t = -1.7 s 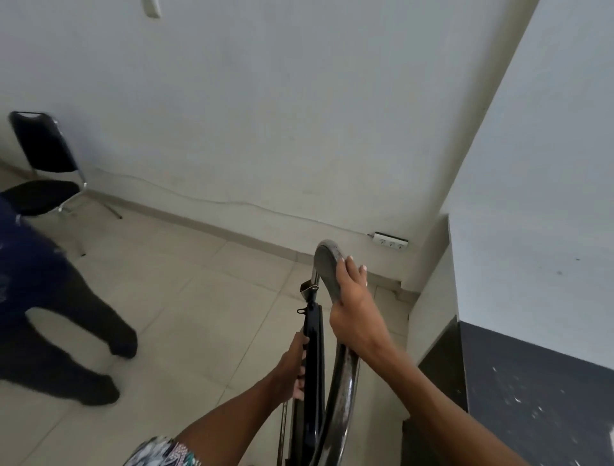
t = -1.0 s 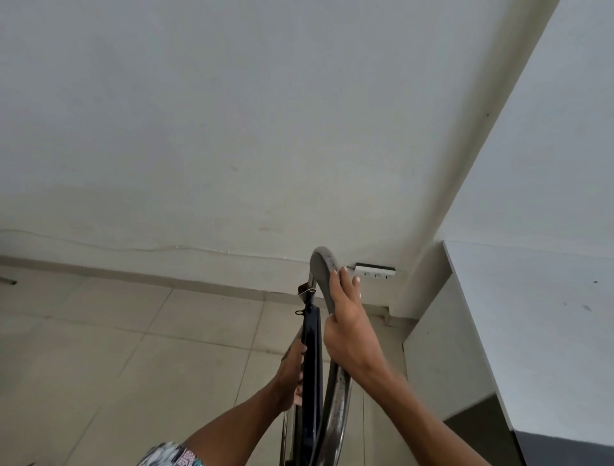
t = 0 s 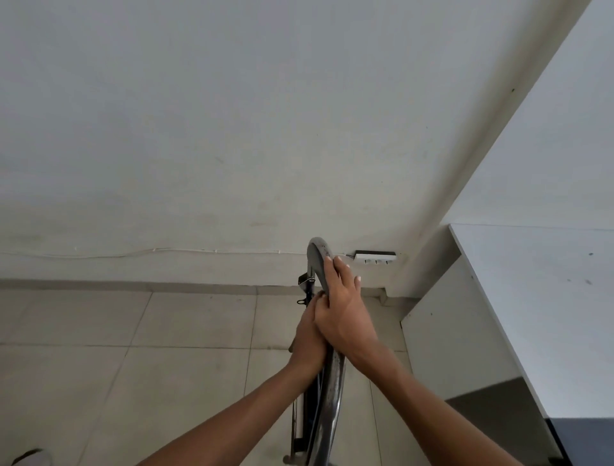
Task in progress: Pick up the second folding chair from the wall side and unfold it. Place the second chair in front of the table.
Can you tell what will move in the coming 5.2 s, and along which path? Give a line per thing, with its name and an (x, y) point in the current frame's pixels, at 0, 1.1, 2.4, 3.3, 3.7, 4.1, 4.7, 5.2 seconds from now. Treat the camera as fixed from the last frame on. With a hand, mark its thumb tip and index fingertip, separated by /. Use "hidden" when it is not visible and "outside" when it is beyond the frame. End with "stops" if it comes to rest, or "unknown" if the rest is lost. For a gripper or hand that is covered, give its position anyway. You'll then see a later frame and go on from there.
black folding chair with worn chrome frame: (319, 365) (323, 380) (294, 320) (309, 308) (320, 302) (318, 304) (348, 309) (350, 317)
left hand: (330, 303)/(337, 300) (339, 349)/(355, 304) (294, 251)/(308, 244) (300, 238)/(322, 230) (320, 235)/(334, 231) (324, 236)/(330, 228) (341, 245)/(357, 251) (317, 259)/(324, 268)
right hand: (325, 296)/(329, 256) (364, 293)/(350, 272) (286, 305)/(297, 302) (325, 294)/(330, 287) (304, 322)/(327, 292) (313, 322)/(327, 287) (349, 320)/(370, 286) (383, 329)/(394, 309)

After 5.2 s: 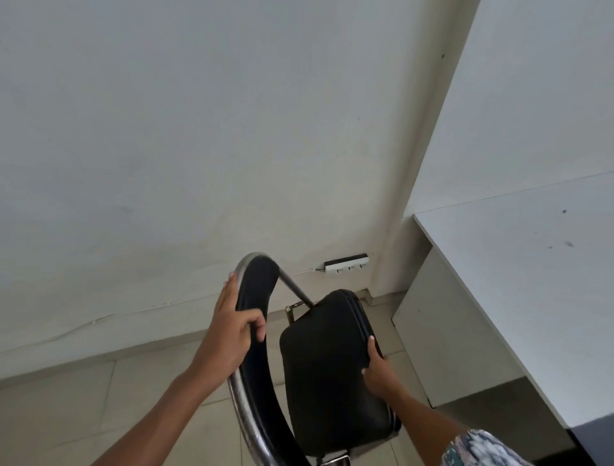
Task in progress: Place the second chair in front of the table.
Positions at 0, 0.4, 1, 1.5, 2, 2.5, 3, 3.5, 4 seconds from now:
black folding chair with worn chrome frame: (317, 375) (301, 368) (328, 369) (330, 360) (293, 363) (256, 378) (245, 383) (252, 376) (246, 376)
left hand: (253, 321)/(260, 338) (250, 331)/(257, 341) (283, 341)/(290, 349) (297, 369)/(296, 349) (254, 328)/(273, 350) (220, 338)/(241, 359) (216, 352)/(233, 363) (215, 333)/(243, 351) (206, 341)/(229, 354)
right hand: (363, 367)/(371, 336) (261, 359)/(259, 361) (284, 418)/(300, 372) (296, 403)/(315, 379) (258, 408)/(272, 377) (214, 436)/(243, 414) (199, 450)/(228, 417) (207, 449)/(246, 402) (201, 446)/(230, 407)

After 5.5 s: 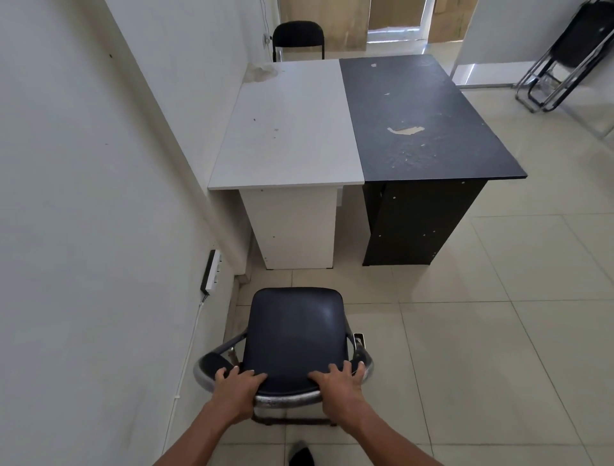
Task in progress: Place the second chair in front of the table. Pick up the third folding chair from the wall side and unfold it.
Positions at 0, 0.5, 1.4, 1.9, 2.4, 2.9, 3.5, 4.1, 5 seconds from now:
left hand: (250, 403)/(265, 371) (319, 350)/(311, 351) (584, 246)/(578, 243) outside outside outside outside outside outside
right hand: (337, 397)/(312, 371) (346, 348)/(350, 347) outside outside outside outside outside outside outside

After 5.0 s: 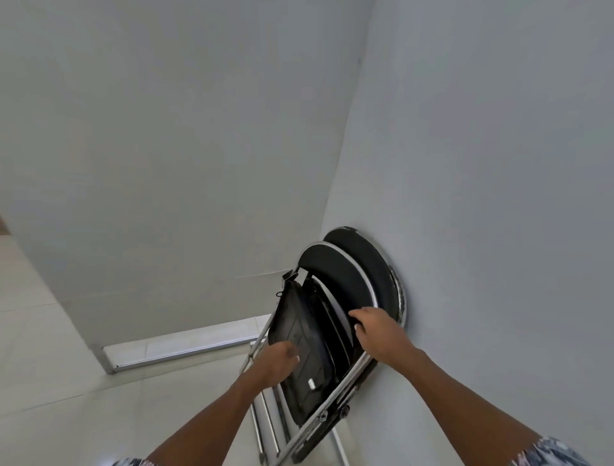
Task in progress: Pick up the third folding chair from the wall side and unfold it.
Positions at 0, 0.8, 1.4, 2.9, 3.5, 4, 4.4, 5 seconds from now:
black folding chair with shiny chrome frame: (309, 346) (315, 343) (315, 348) (316, 335) (298, 337) (287, 339) (287, 344) (280, 347)
left hand: (295, 356)/(294, 359) (315, 298)/(307, 291) (309, 303)/(302, 298) (359, 269)/(346, 252) (328, 269)/(318, 254) (307, 274)/(287, 241) (268, 303)/(253, 303) (256, 314)/(260, 322)
right hand: (360, 324)/(352, 313) (359, 263)/(352, 248) (357, 265)/(354, 250) (359, 261)/(359, 241) (353, 256)/(358, 240) (286, 253)/(288, 238) (287, 267)/(288, 239) (285, 267)/(281, 236)

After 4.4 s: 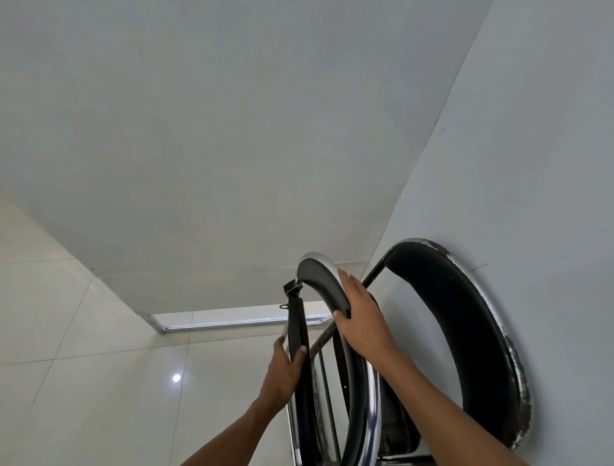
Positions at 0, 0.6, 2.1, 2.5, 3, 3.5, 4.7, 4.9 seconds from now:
black folding chair with shiny chrome frame: (328, 375) (322, 373) outside outside outside outside outside outside
left hand: (306, 346)/(289, 335) (290, 352)/(295, 360) outside outside outside outside outside outside
right hand: (337, 309)/(342, 267) (334, 310)/(332, 264) outside outside outside outside outside outside

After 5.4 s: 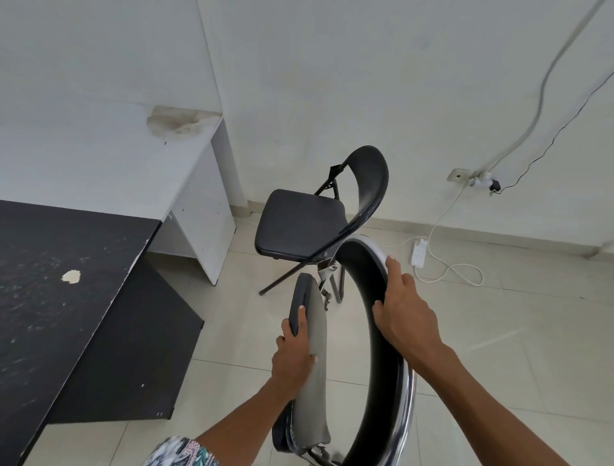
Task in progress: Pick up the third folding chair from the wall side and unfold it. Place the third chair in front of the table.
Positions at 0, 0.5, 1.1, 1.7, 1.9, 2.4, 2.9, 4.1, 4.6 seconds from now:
black folding chair with shiny chrome frame: (341, 370) (351, 360) (333, 342) (341, 352) (337, 356) (340, 365) (320, 355) (274, 360) (272, 360)
left hand: (318, 355)/(300, 307) (315, 338)/(308, 305) (311, 291)/(303, 268) (303, 367)/(296, 324) (302, 355)/(291, 317) (295, 358)/(285, 320) (264, 342)/(258, 312) (326, 409)/(306, 378) (312, 357)/(293, 346)
right hand: (383, 298)/(391, 259) (391, 299)/(406, 252) (369, 299)/(383, 253) (382, 295)/(396, 261) (380, 296)/(394, 261) (403, 307)/(419, 271) (381, 312)/(391, 273) (334, 336)/(330, 309) (310, 342)/(306, 326)

